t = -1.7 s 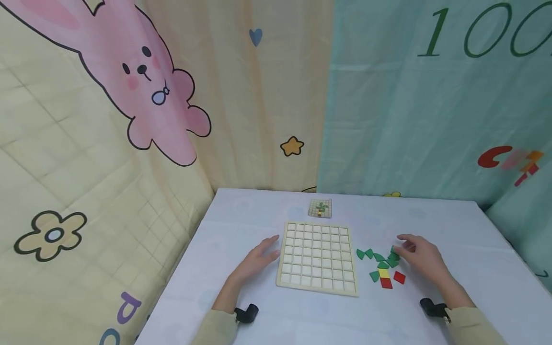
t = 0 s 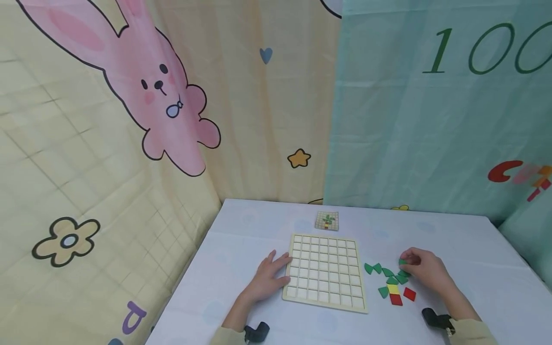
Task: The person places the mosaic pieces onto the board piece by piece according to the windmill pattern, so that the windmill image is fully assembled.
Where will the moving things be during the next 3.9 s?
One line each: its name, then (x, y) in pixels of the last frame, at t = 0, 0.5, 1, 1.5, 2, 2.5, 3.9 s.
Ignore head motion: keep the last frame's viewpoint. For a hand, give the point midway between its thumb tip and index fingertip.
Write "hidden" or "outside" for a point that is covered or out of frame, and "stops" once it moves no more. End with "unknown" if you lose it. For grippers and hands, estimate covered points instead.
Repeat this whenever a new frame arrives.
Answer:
green quarter-circle mosaic piece: (403, 262) (401, 261) (400, 259) (394, 255) (384, 252) (369, 249) (335, 248)
right hand: (402, 265) (401, 264) (399, 261) (393, 258) (382, 254) (368, 250) (333, 247)

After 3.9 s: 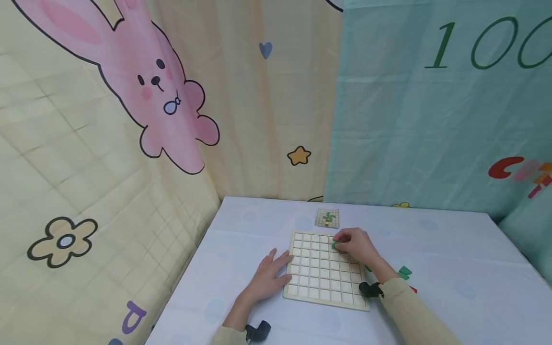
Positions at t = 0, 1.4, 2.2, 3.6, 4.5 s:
green quarter-circle mosaic piece: (336, 245) (324, 247) stops
right hand: (334, 244) (323, 247) (329, 244) (366, 251) (366, 266)

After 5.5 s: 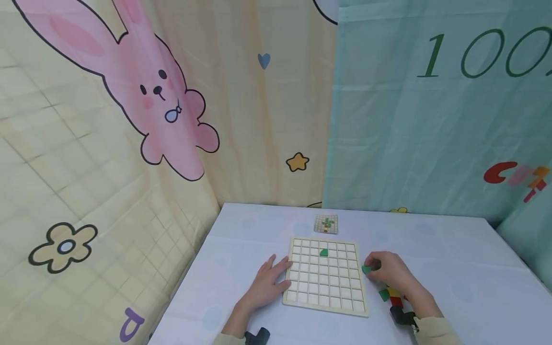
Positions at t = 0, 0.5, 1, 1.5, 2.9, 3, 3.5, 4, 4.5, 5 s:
green quarter-circle mosaic piece: (367, 269) (365, 266) (364, 262) (356, 256) (333, 253) (331, 253) (329, 257) (326, 258) stops
right hand: (366, 274) (365, 269) (364, 265) (357, 259) (333, 255) (332, 255) (327, 257) (325, 258) stops

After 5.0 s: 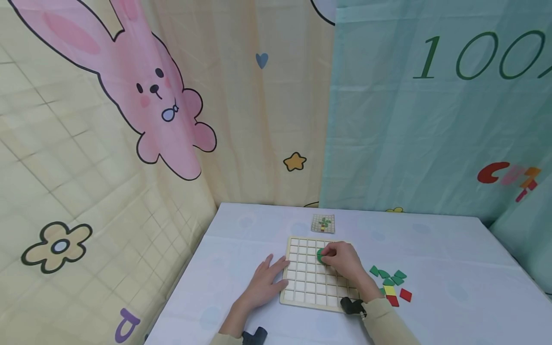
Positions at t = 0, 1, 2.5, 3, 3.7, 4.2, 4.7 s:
right hand: (320, 259) (319, 261) (340, 259) (353, 263) (371, 268) (373, 273) (373, 273)

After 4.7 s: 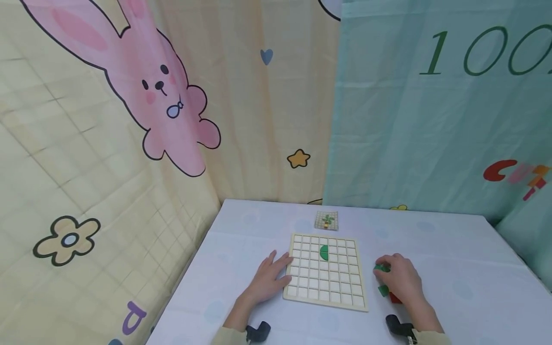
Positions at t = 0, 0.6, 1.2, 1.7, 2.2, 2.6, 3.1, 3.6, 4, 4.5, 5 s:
green quarter-circle mosaic piece: (379, 267) (377, 266) (375, 265) (373, 264) (372, 262) (372, 259) (365, 253) (356, 253) (349, 253) (341, 253) (335, 255)
right hand: (376, 271) (374, 269) (372, 269) (371, 266) (370, 265) (369, 262) (364, 256) (355, 252) (348, 254) (341, 253) (335, 255)

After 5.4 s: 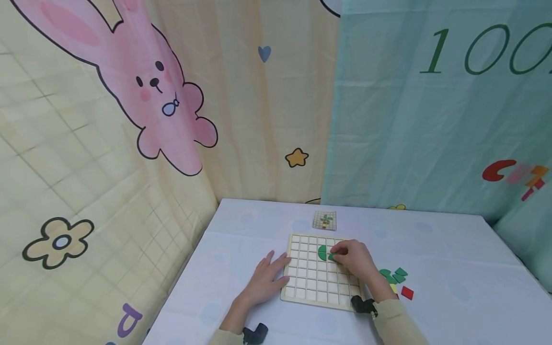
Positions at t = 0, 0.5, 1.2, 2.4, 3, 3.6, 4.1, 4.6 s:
right hand: (331, 256) (330, 258) (330, 260) (346, 261) (369, 263) (385, 264) (392, 266) (393, 271)

